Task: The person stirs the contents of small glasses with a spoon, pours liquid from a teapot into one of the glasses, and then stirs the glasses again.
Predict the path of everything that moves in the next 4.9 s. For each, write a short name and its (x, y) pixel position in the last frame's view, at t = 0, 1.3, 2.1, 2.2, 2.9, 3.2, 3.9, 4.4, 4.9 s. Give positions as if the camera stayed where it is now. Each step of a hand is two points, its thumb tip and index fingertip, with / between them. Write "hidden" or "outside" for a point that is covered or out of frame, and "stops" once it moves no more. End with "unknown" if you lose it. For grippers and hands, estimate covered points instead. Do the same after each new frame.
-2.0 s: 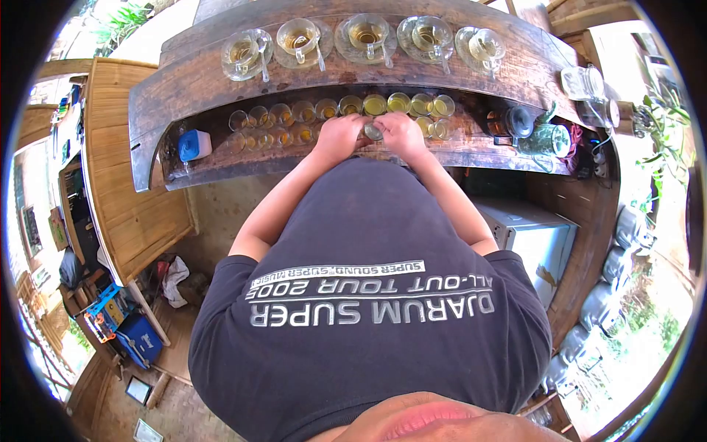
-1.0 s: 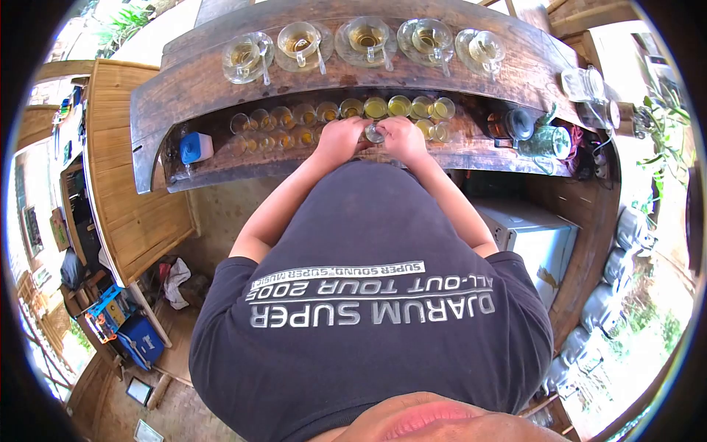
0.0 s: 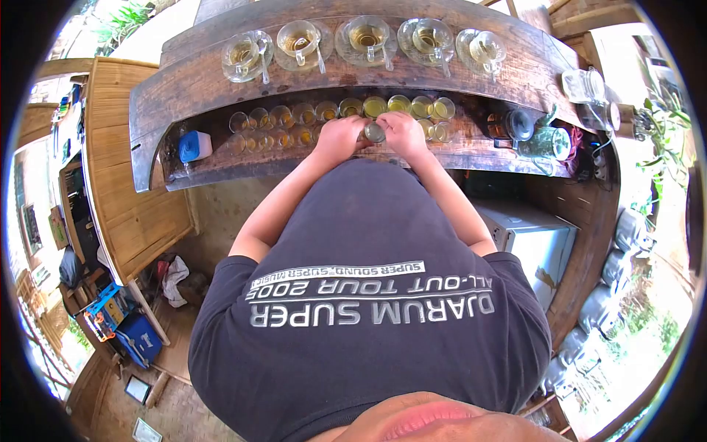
small metal spoon: (376, 126) (376, 131) (378, 127) (376, 130) (379, 128) (379, 128) (375, 132) (379, 129) (395, 134)
right hand: (379, 120)/(380, 119) (379, 124)/(379, 124) (380, 121)/(380, 121) (378, 124)/(379, 125) (381, 122)/(382, 122) (381, 121)/(381, 122) (378, 125)/(378, 124) (381, 123)/(381, 124) (397, 134)/(398, 131)

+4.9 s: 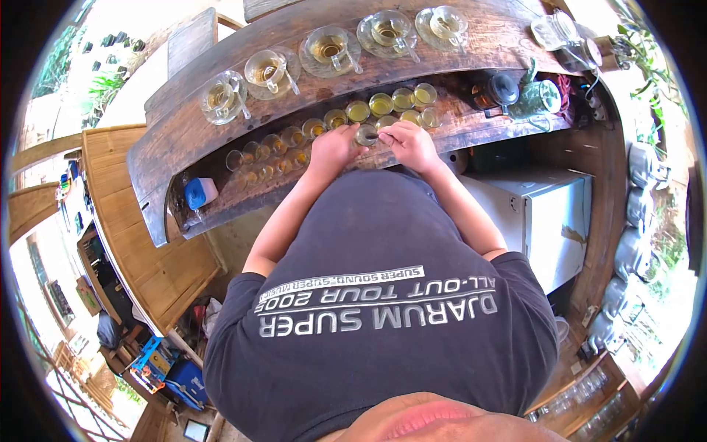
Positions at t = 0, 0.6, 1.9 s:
small metal spoon: (376, 135) (456, 147) (499, 106)
left hand: (367, 148)/(356, 124) (390, 154)/(389, 138) (526, 133)/(534, 122)
right hand: (383, 133)/(383, 129) (469, 152)/(465, 151) (547, 129)/(556, 127)

